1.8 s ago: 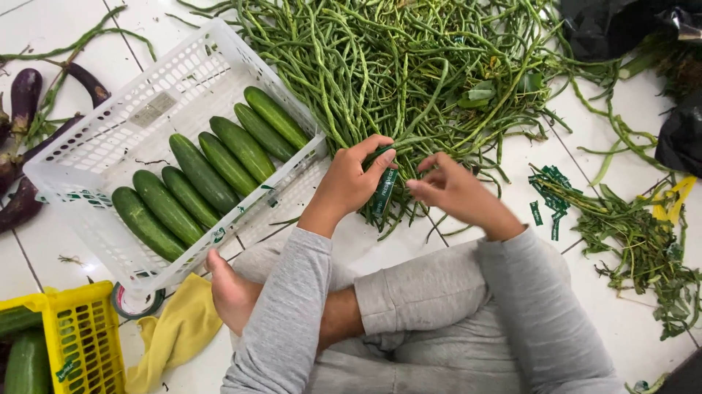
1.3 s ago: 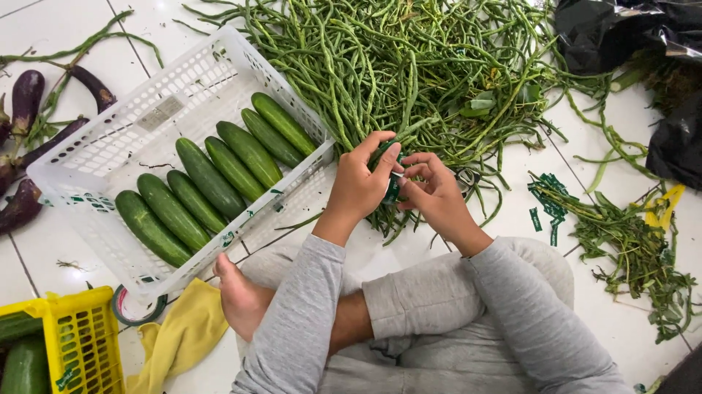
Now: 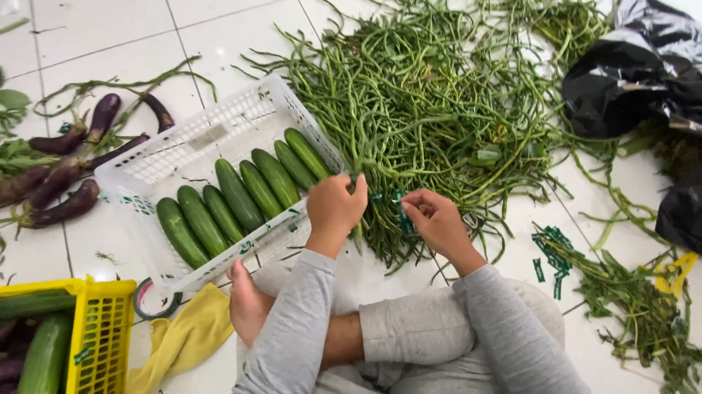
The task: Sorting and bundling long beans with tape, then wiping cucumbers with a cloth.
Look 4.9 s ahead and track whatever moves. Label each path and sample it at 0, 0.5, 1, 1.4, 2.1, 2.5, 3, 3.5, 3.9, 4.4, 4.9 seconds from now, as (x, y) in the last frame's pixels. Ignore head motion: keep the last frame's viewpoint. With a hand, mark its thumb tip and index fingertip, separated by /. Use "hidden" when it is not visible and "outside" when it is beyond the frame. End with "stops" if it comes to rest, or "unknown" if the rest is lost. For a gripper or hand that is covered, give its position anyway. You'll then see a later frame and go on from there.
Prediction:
small bundle of long beans: (365, 162) (419, 71) (396, 55) (399, 161) stops
roll of green printed tape: (407, 217) (408, 219) (409, 219) (395, 227) (385, 232) (355, 231) (332, 223) (331, 220) (327, 217) (324, 215) (330, 199)
left hand: (362, 178)/(352, 202) (443, 38)/(430, 71) (435, 50)/(407, 87) (389, 215)/(382, 206) (370, 214)/(371, 211) (343, 205)/(343, 207) (312, 200)/(311, 202) (305, 196)/(307, 198) (307, 199)/(306, 197) (310, 200)/(308, 197) (343, 193)/(333, 189)
right hand: (406, 207)/(402, 203) (408, 210)/(404, 206) (412, 206)/(406, 202) (405, 232)/(402, 237) (393, 218)/(385, 211) (360, 236)/(358, 206) (334, 224)/(333, 221) (331, 220)/(333, 217) (331, 219)/(333, 214) (363, 266)/(357, 248) (491, 224)/(493, 217)

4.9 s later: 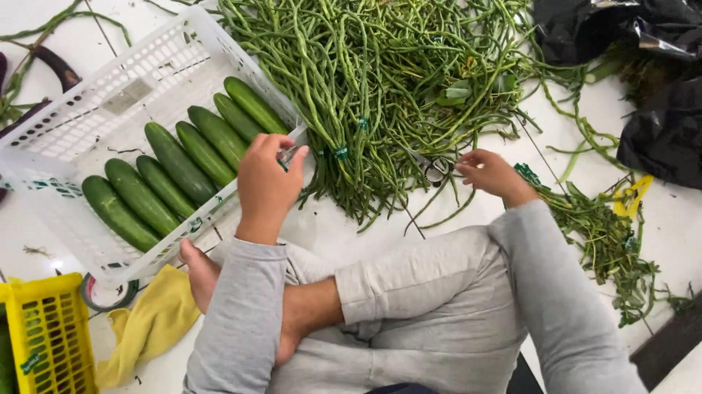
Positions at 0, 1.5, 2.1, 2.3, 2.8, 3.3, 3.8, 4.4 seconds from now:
roll of green printed tape: (292, 161) (313, 186) stops
small metal scissors: (432, 167) (445, 206) (333, 241) (296, 252) (282, 236) (289, 239) stops
yellow cloth: (151, 321) (151, 321) (151, 321) (151, 321) (151, 321) (151, 321) (242, 293) (241, 305)
left hand: (304, 151)/(293, 148) outside outside outside outside outside outside outside
right hand: (460, 169)/(462, 162) (456, 224)/(470, 221) (350, 256)/(368, 253) (303, 273)/(318, 261) (285, 239)/(281, 234) (256, 327)/(224, 314) (283, 309)/(279, 295) (286, 317)/(277, 306)

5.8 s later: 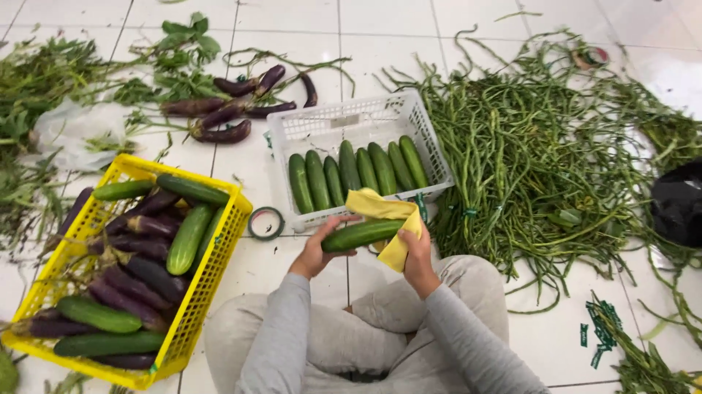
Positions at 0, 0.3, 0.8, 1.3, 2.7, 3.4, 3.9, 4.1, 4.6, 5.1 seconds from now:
yellow cloth: (391, 219) (376, 185) (341, 178) (337, 209) (325, 207) (341, 190) (357, 183) (333, 201) (358, 190) (360, 187)
green cucumber: (363, 233) (350, 196) (331, 207) (325, 194) (307, 197) (337, 185) (354, 224) (354, 224) (355, 225) (347, 230)
left hand: (331, 216)/(355, 215) (288, 189)/(327, 187) (316, 184)/(331, 178) (313, 190)/(311, 191) (299, 194)/(318, 190) (330, 196)/(323, 187) (353, 207)/(347, 199) (313, 206)/(325, 200) (355, 204)/(363, 195) (354, 202)/(361, 192)
right hand: (400, 232)/(405, 219) (386, 202)/(404, 180) (344, 222)/(347, 195) (333, 240)/(338, 205) (323, 244)/(317, 212) (332, 234)/(334, 199) (360, 208)/(366, 175) (323, 252)/(317, 223) (365, 199)/(361, 174) (359, 217)/(353, 192)

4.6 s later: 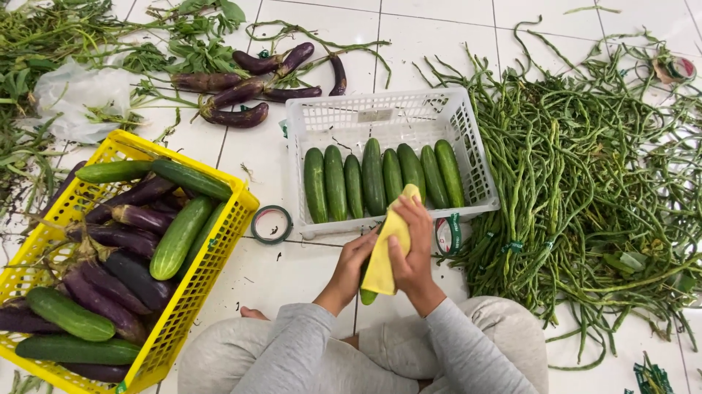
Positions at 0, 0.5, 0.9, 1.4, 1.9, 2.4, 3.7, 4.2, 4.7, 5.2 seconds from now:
yellow cloth: (389, 243) (391, 235) (364, 251) (389, 245) (392, 241) (400, 240) (386, 251) (394, 249) (395, 246) (361, 252)
green cucumber: (374, 268) (363, 273) (367, 272) (373, 271) (374, 274) (381, 281) hidden (382, 272) (387, 264) (362, 220)
left hand: (376, 239)/(387, 225) (376, 239)/(385, 222) (331, 226)/(360, 216) (365, 238)/(386, 222) (380, 250)/(388, 226) (393, 296)/(394, 281) (380, 267)/(374, 256) (392, 274)/(387, 267) (397, 280)/(393, 276) (339, 227)/(364, 212)
right hand: (392, 239)/(391, 206) (380, 257)/(377, 224) (353, 282)/(345, 248) (393, 236)/(392, 203) (394, 239)/(401, 204) (429, 214)/(422, 228) (393, 230)/(400, 222) (413, 224)/(414, 216) (421, 217)/(414, 215) (360, 265)/(364, 231)

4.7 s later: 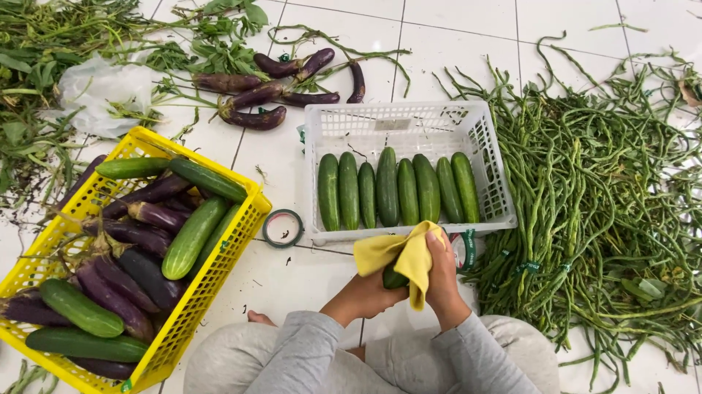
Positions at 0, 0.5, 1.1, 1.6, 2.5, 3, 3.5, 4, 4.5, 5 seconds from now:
yellow cloth: (404, 257) (370, 262) (354, 304) (398, 296) (439, 280) (409, 263) (405, 261) (391, 248) (371, 280) (414, 392)
green cucumber: (395, 275) (372, 229) (357, 231) (375, 239) (409, 289) (392, 287) (388, 286) (384, 231) (364, 234) (406, 349)
left hand: (405, 292)/(401, 287) (349, 236)/(373, 221) (345, 238)/(353, 224) (379, 265)/(350, 214) (410, 317)/(412, 290) (397, 306)/(394, 287) (399, 302)/(394, 280) (370, 246)/(389, 233) (361, 249)/(360, 229) (400, 342)/(412, 333)
right hand: (432, 229)/(424, 226) (368, 276)/(373, 241) (367, 289)/(367, 243) (405, 256)/(392, 253) (444, 239)/(433, 254) (426, 237)/(419, 233) (426, 237)/(418, 232) (380, 274)/(387, 234) (359, 313)/(377, 266) (420, 388)/(429, 342)

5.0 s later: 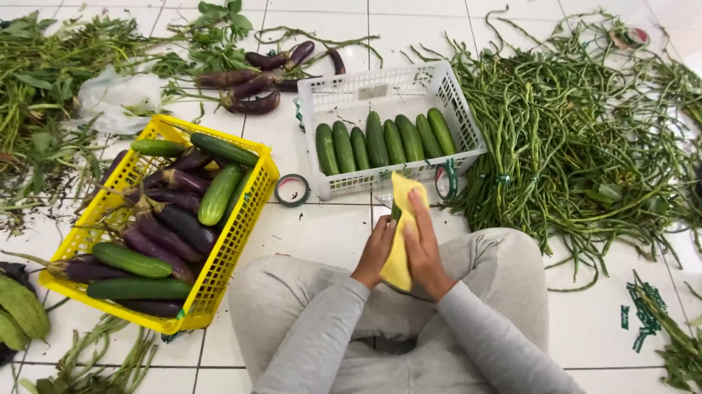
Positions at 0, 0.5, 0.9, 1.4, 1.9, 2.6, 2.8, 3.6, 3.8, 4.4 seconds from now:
yellow cloth: (403, 232) (389, 274) (380, 305) (421, 281) (381, 281) (394, 283) (431, 262) (428, 264) (412, 270) (426, 266)
green cucumber: (395, 217) (380, 234) (369, 247) (397, 262) (388, 253) (376, 242) (422, 262) (412, 262) (402, 252) (412, 262)
left hand: (391, 221)/(400, 219) (388, 251)/(397, 250) (359, 237)/(358, 227) (385, 251)/(394, 248) (375, 231)/(390, 229) (363, 238)/(372, 228) (414, 268)/(413, 254) (411, 255)/(412, 240) (394, 245)/(405, 239) (406, 254)/(417, 250)
right hand: (406, 226)/(409, 194) (382, 263)/(396, 225) (377, 280)/(386, 245) (430, 269)/(424, 262) (368, 308)/(361, 277) (396, 258)/(388, 256) (442, 246)/(430, 240) (436, 242)/(428, 235) (406, 257)/(415, 235) (435, 248)/(423, 233)

